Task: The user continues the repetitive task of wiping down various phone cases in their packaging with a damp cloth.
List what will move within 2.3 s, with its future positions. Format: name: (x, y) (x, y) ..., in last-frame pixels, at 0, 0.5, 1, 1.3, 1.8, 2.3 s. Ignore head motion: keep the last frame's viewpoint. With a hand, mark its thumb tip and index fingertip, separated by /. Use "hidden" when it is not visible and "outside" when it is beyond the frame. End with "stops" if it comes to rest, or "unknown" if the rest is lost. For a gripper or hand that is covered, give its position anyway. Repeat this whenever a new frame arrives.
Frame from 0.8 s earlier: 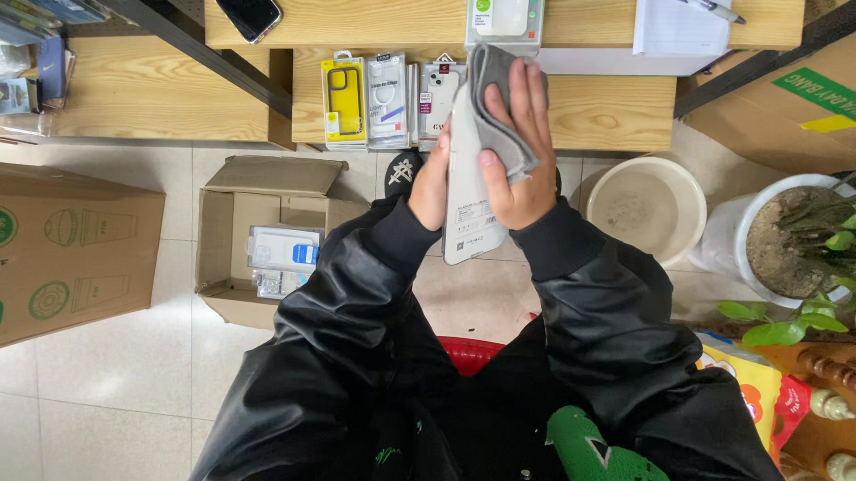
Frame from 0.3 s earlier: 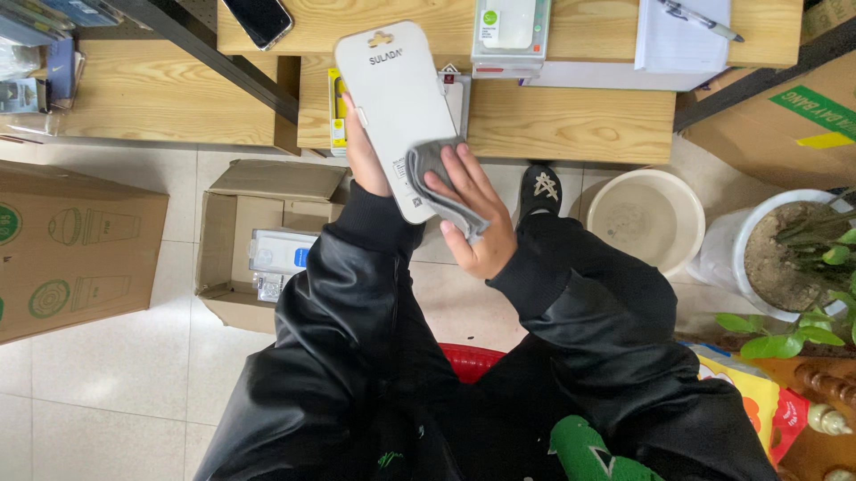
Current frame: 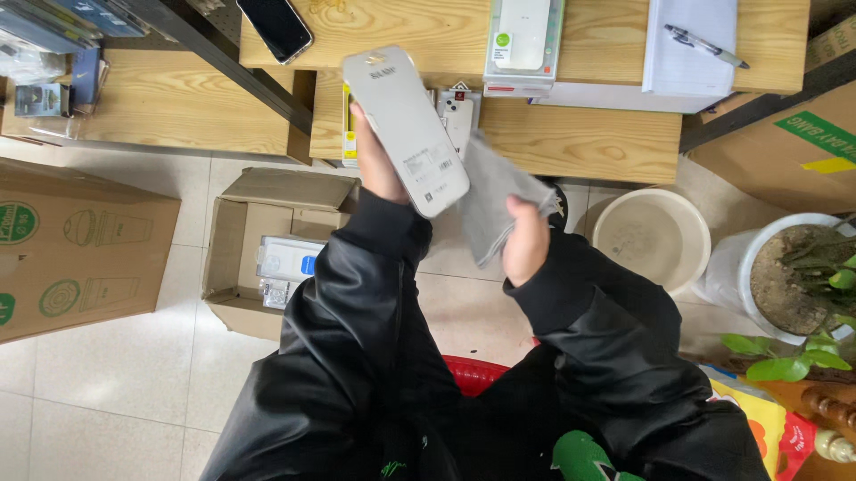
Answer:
white SULADA phone case package: (405, 130) (486, 189) (417, 132) (395, 127) (459, 143) (520, 160)
gray cloth: (499, 196) (504, 153) (436, 214) (468, 207) (544, 164) (545, 163)
left hand: (366, 98)/(404, 82) (483, 160)/(487, 130) (370, 106)/(416, 94) (349, 109)/(403, 97) (447, 137)/(431, 88) (535, 217)/(495, 122)
right hand: (518, 206)/(519, 180) (483, 202)/(470, 149) (439, 269)/(407, 239) (479, 234)/(452, 210) (575, 164)/(558, 140) (558, 160)/(536, 113)

